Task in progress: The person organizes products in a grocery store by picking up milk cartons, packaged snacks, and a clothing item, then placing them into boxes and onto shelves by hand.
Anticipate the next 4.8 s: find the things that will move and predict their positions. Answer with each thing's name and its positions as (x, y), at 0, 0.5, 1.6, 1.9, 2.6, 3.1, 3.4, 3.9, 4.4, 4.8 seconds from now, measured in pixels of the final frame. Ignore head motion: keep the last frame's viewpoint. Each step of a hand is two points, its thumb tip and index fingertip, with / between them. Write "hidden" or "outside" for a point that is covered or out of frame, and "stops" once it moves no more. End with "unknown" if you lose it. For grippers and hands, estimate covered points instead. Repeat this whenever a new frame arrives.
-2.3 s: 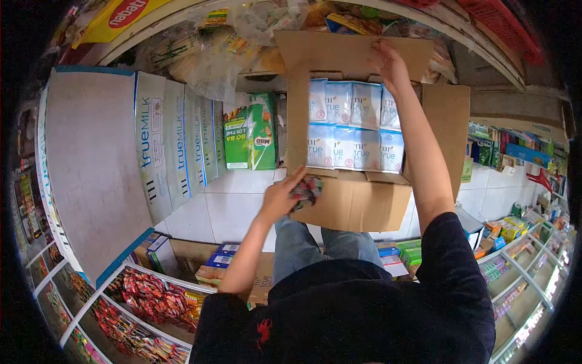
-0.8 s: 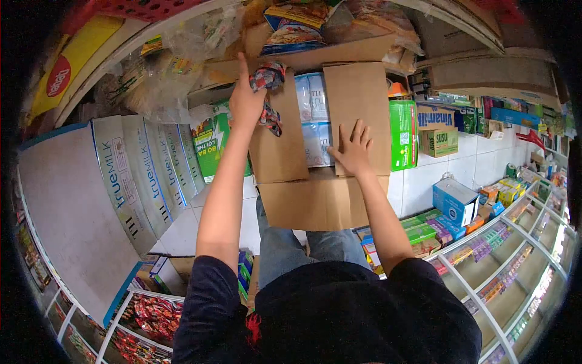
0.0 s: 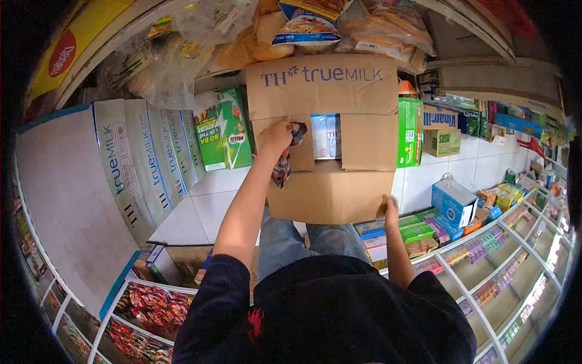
multicolored patterned cloth: (287, 150) (234, 112) (306, 153) (361, 153) (322, 148) (276, 130) (368, 137) (291, 125) (389, 141) (264, 137)
brown TH true MILK cardboard box: (325, 132) (325, 123) (322, 114) stops
left hand: (284, 133)/(288, 115) (224, 104)/(219, 91) (284, 140)/(277, 113) (286, 153)/(272, 111) (271, 163)/(277, 114) (267, 151)/(280, 119) (272, 164)/(274, 116) (263, 125)/(266, 119) (260, 123)/(261, 116) (260, 121)/(262, 115)
right hand: (385, 196)/(386, 195) (414, 182)/(389, 182) (315, 152)/(318, 129) (374, 150)/(383, 140) (342, 136)/(344, 120) (281, 141)/(292, 128) (380, 138)/(390, 131) (282, 136)/(302, 122) (386, 140)/(399, 129) (261, 142)/(261, 136)

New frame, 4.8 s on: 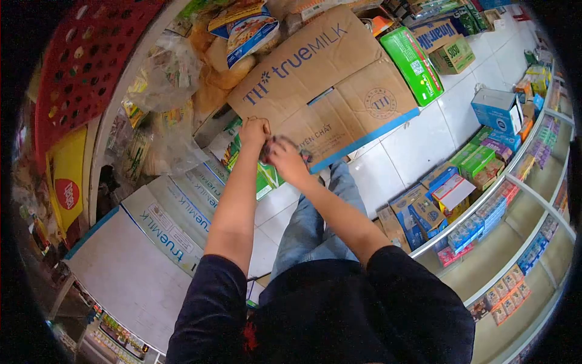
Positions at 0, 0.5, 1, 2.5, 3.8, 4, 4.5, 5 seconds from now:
multicolored patterned cloth: (277, 150) (388, 87) (305, 154) (276, 73) (354, 31) (324, 42) (259, 145) (257, 140)
left hand: (268, 137)/(265, 131) (270, 139)/(267, 133) (268, 139)/(265, 134) (270, 138)/(264, 135) (271, 139)/(266, 149) (271, 138)/(266, 150) (260, 154)/(248, 150) (260, 144)/(256, 147)
right hand: (277, 156)/(274, 150) (392, 90)/(397, 74) (309, 162)/(308, 158) (268, 79)/(264, 65) (362, 36)/(357, 19) (332, 53)/(326, 43) (267, 150)/(256, 125) (301, 130)/(300, 110)

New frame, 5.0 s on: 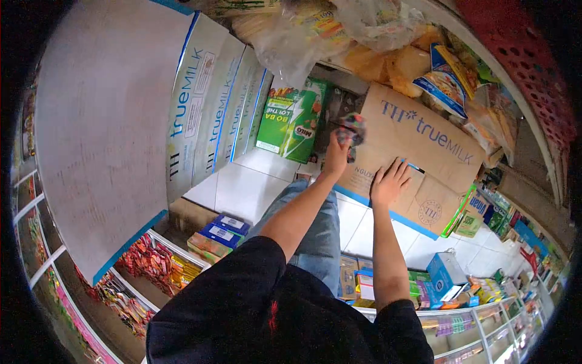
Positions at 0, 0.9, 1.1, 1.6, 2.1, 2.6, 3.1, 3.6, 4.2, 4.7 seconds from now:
multicolored patterned cloth: (350, 132) (339, 144) (327, 176) (374, 220) (433, 242) (437, 232) (475, 182) (453, 196) (459, 185) (471, 172)
left hand: (352, 139)/(340, 132) (345, 143)/(352, 151) (331, 174)/(336, 182) (387, 219)/(386, 216) (429, 236)/(431, 242) (452, 206)/(459, 171) (438, 209)/(445, 163) stops

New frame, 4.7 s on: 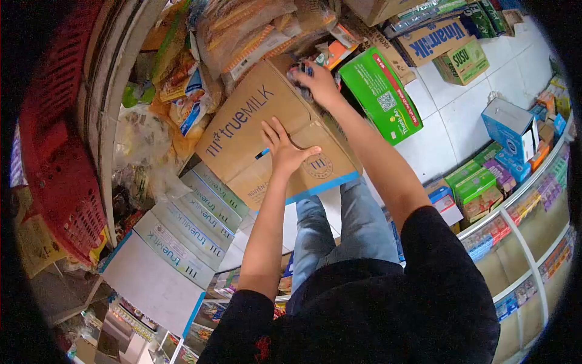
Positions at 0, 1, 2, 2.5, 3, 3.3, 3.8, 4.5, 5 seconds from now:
multicolored patterned cloth: (304, 77) (316, 255) (491, 361) (497, 256) hidden hidden hidden hidden hidden
left hand: (321, 151)/(271, 119) (267, 228)/(261, 206) (418, 336)/(426, 312) (495, 233)/(502, 225) unknown
right hand: (293, 76)/(300, 74) (310, 244)/(309, 236) outside/(498, 357) (502, 279)/(514, 259) unknown

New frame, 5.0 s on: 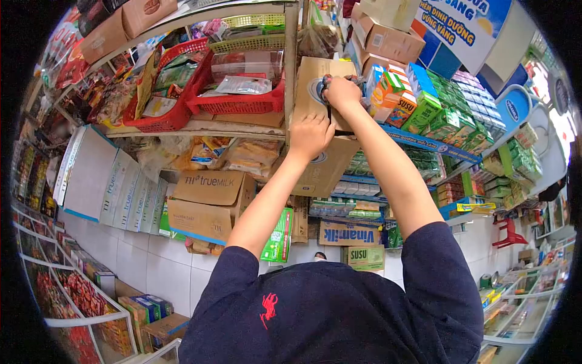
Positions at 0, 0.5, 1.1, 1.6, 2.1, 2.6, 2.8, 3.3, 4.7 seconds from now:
multicolored patterned cloth: (341, 88) (332, 60) (334, 84) (314, 115) (311, 89) (320, 56) (319, 54) (307, 85) (320, 180)
left hand: (332, 125)/(327, 120) (331, 128)/(325, 123) (330, 129)/(325, 124) (323, 146)/(318, 132) (321, 146)/(319, 134) (322, 147)/(322, 136) (322, 147)/(322, 135) (322, 146)/(320, 134) (338, 114)/(338, 104)
right hand: (328, 91)/(335, 88) (328, 59)/(333, 60) (326, 83)/(333, 82) (310, 117)/(316, 112) (303, 88)/(309, 79) (305, 61)/(311, 56) (304, 57)/(312, 52) (300, 84)/(303, 73) (321, 195)/(315, 190)

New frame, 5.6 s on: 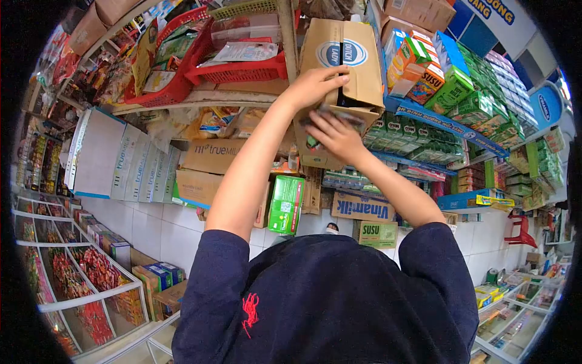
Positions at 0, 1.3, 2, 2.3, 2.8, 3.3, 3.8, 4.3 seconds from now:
multicolored patterned cloth: (327, 126) (337, 139) (342, 170) (365, 119) (369, 71) (360, 28) (315, 52) (284, 176)
left hand: (347, 80)/(347, 72) (342, 71)/(344, 72) (347, 83)/(346, 69) (371, 156)/(354, 102) (358, 77)/(364, 58) (356, 30)/(365, 24) (336, 53)/(329, 54) (287, 178)/(287, 167)
right hand: (318, 145)/(312, 129) (340, 158)/(330, 148) (344, 175)/(340, 162) (373, 134)/(371, 110) (353, 126)/(364, 105) (348, 118)/(361, 104) (348, 120)/(362, 103) (359, 124)/(373, 100)

